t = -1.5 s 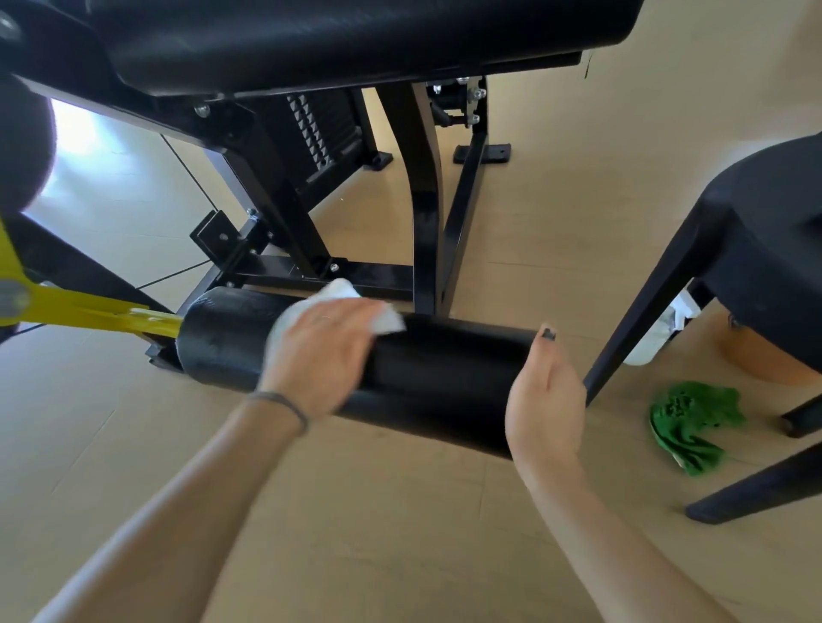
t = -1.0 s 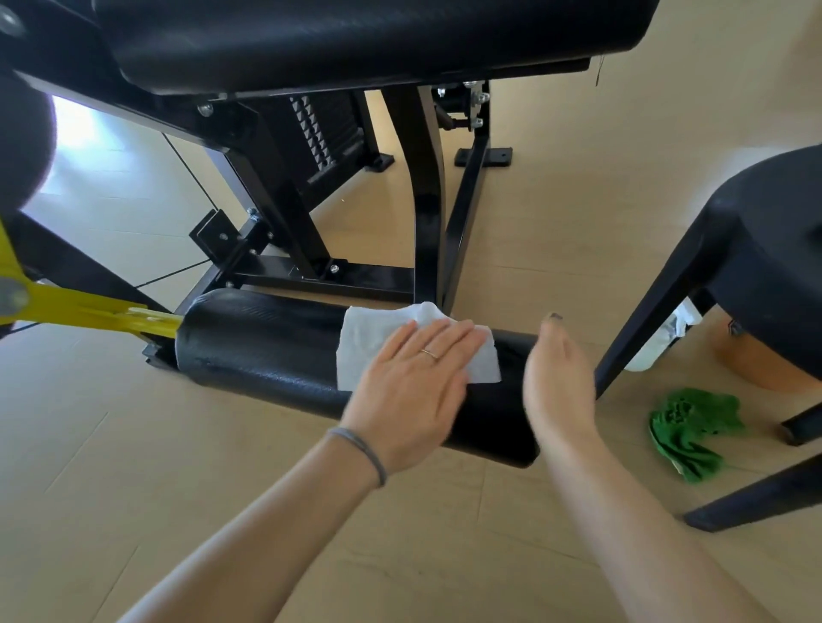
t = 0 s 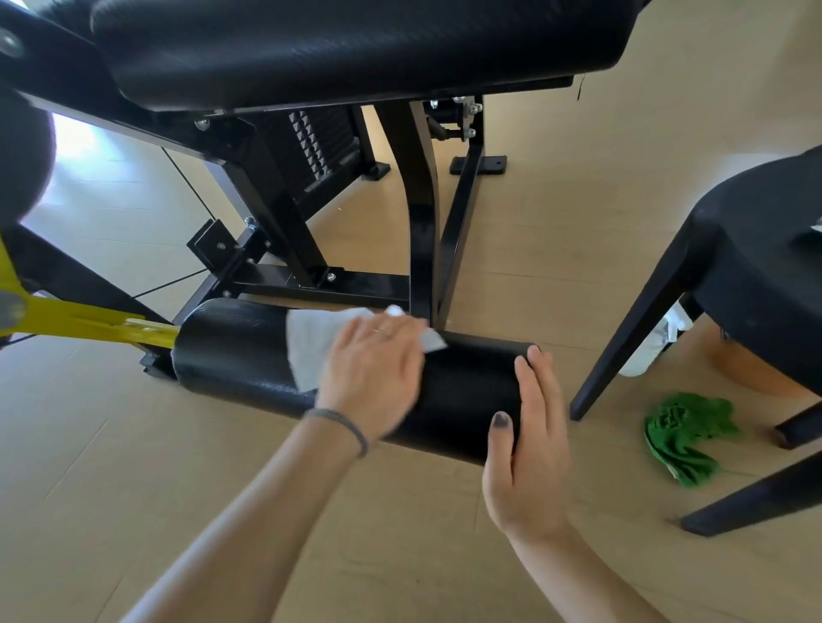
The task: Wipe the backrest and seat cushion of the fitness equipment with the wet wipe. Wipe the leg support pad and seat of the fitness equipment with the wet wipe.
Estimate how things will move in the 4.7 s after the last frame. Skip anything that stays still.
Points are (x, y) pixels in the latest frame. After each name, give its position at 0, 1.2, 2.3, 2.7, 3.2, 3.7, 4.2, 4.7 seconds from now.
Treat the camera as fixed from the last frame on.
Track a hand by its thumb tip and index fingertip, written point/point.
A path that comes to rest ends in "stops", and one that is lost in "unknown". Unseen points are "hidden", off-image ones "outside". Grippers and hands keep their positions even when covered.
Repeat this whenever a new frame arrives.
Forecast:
white wet wipe: (337, 339) (419, 350) (537, 348) outside hidden hidden hidden hidden
left hand: (406, 336)/(416, 315) (481, 381)/(501, 351) (547, 321)/(538, 354) outside unknown
right hand: (508, 404)/(517, 360) (528, 385)/(520, 350) (586, 294)/(557, 297) outside unknown

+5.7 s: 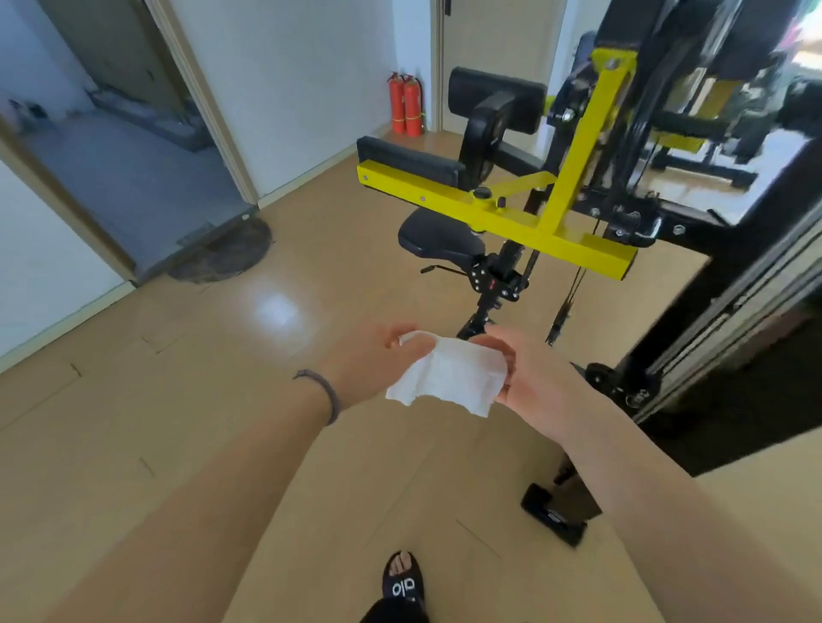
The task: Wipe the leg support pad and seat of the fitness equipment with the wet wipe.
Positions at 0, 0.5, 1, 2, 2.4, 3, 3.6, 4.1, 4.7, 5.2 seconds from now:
white wet wipe: (450, 372) (417, 205) (426, 147) (431, 159) (432, 167) (424, 166) (416, 167) (394, 153) (377, 153) (370, 145)
left hand: (426, 335)/(416, 362) (397, 182)/(398, 187) (407, 140)/(415, 127) (432, 165)/(451, 148) (428, 165)/(438, 163) (419, 169)/(434, 160) (406, 174)/(421, 162) (398, 155)/(404, 152) (373, 156)/(385, 151) (379, 134)/(383, 147)
right hand: (484, 332)/(467, 346) (447, 180)/(442, 180) (446, 119)/(442, 131) (468, 154)/(461, 160) (470, 158)/(463, 161) (474, 160)/(467, 162) (474, 159)/(468, 166) (467, 151)/(460, 165) (445, 145)/(449, 166) (434, 144)/(433, 166)

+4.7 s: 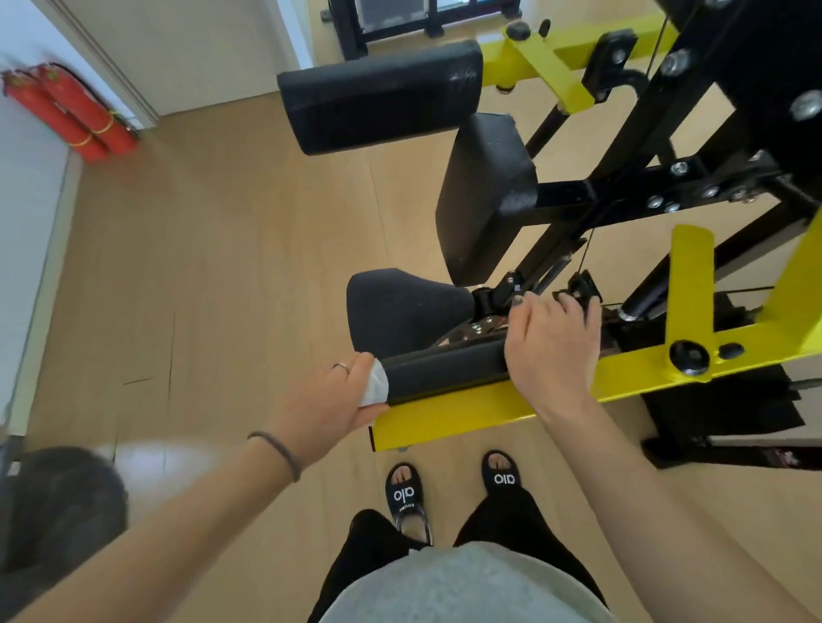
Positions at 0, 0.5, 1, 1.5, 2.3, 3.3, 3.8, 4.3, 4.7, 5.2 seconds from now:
white wet wipe: (375, 384) (359, 389) (343, 372) (479, 369) (596, 347) (568, 325) (492, 344) (521, 329) (452, 355) (414, 366)
left hand: (387, 403)/(372, 358) (365, 361)/(376, 366) (343, 348)/(362, 353) (483, 355)/(479, 345) (596, 319)/(582, 320) (584, 301)/(565, 327) (496, 358)/(476, 380) (536, 318)/(516, 345) (475, 349)/(461, 368) (429, 360)/(411, 374)
right hand: (527, 300)/(525, 311) (503, 311)/(501, 333) (504, 309)/(502, 332) (527, 302)/(514, 309) (634, 288)/(597, 286) (598, 297)/(564, 304) (601, 297)/(574, 298) (595, 293)/(562, 307) (601, 291)/(567, 304) (546, 283)/(534, 292)

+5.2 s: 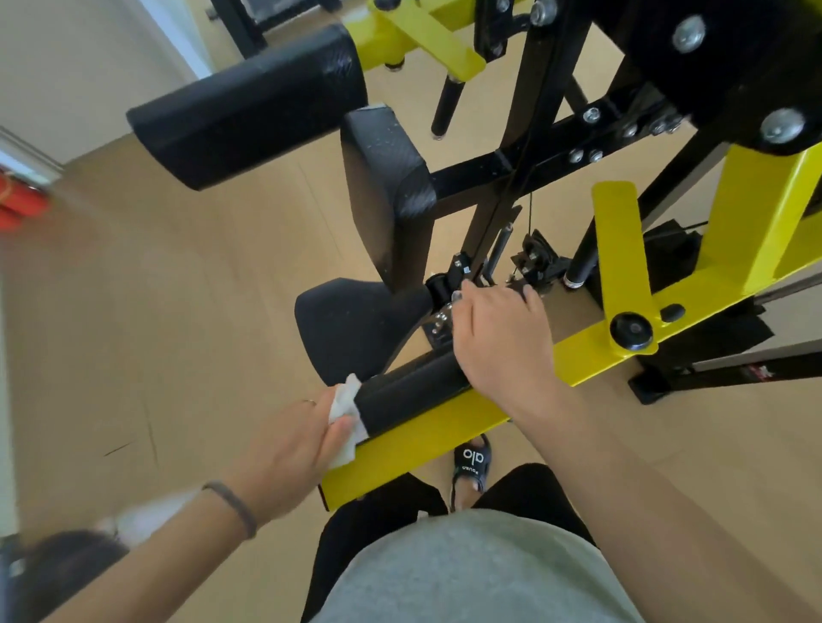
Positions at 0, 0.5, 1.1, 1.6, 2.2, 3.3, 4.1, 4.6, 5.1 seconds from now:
white wet wipe: (345, 416) (385, 374) (309, 422) (376, 373) (520, 311) (379, 143) (440, 192) (416, 185) (397, 146)
left hand: (354, 411)/(349, 420) (394, 366)/(390, 388) (310, 431)/(322, 448) (375, 378)/(380, 412) (528, 334)/(526, 344) (368, 124)/(407, 116) (420, 196)/(437, 189) (394, 182)/(430, 165) (381, 130)/(405, 137)
right hand: (464, 291)/(460, 296) (418, 332)/(429, 343) (433, 324)/(443, 326) (431, 324)/(437, 326) (540, 335)/(562, 311) (439, 169)/(456, 169) (458, 190)/(426, 175) (445, 186)/(420, 174) (444, 196)/(421, 189)

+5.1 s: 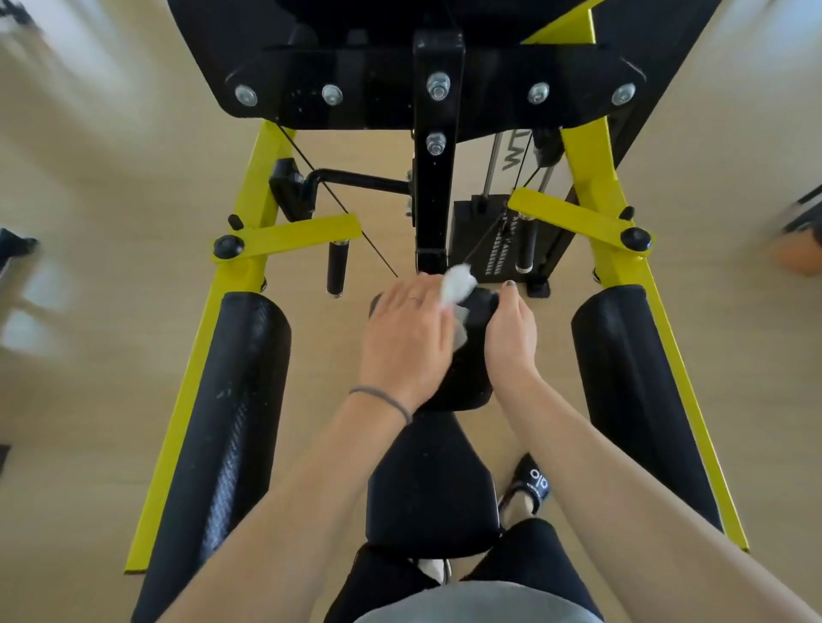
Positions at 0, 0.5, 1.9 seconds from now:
white wet wipe: (456, 295) (494, 289) (376, 375)
left hand: (442, 298)/(440, 288) (483, 311)/(468, 279) (388, 371)/(393, 380)

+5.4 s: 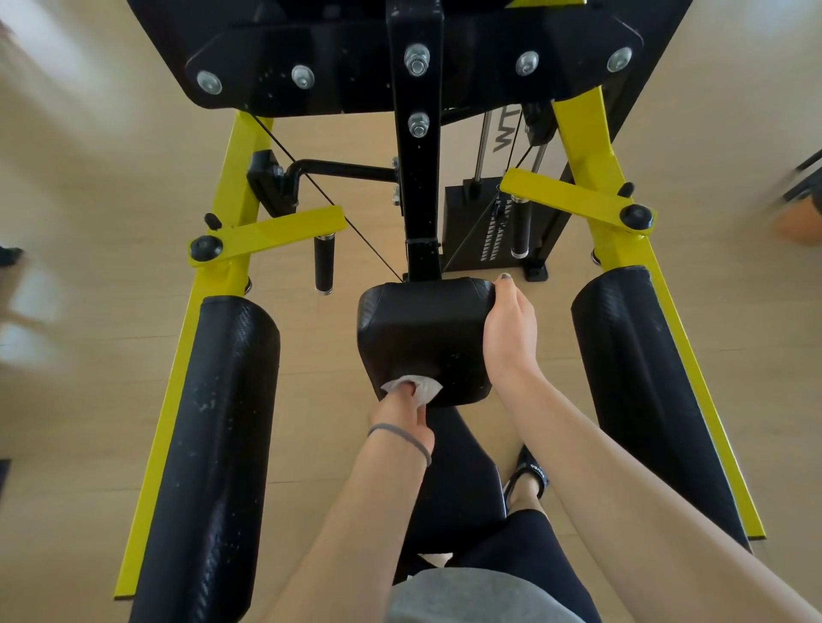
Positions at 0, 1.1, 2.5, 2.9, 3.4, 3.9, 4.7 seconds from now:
white wet wipe: (414, 387) (466, 356) (436, 408) (397, 413) (464, 405) (490, 349) (571, 247)
left hand: (421, 384)/(415, 384) (469, 366)/(451, 360) (422, 398)/(425, 401) (411, 393)/(406, 381) (465, 387)/(474, 375) (486, 353)/(497, 330) (555, 254)/(557, 245)
right hand: (502, 282)/(483, 304) (496, 272)/(476, 286) (493, 283)/(468, 294) (497, 279)/(481, 284) (493, 281)/(472, 290) (500, 272)/(475, 298) (639, 198)/(605, 212)

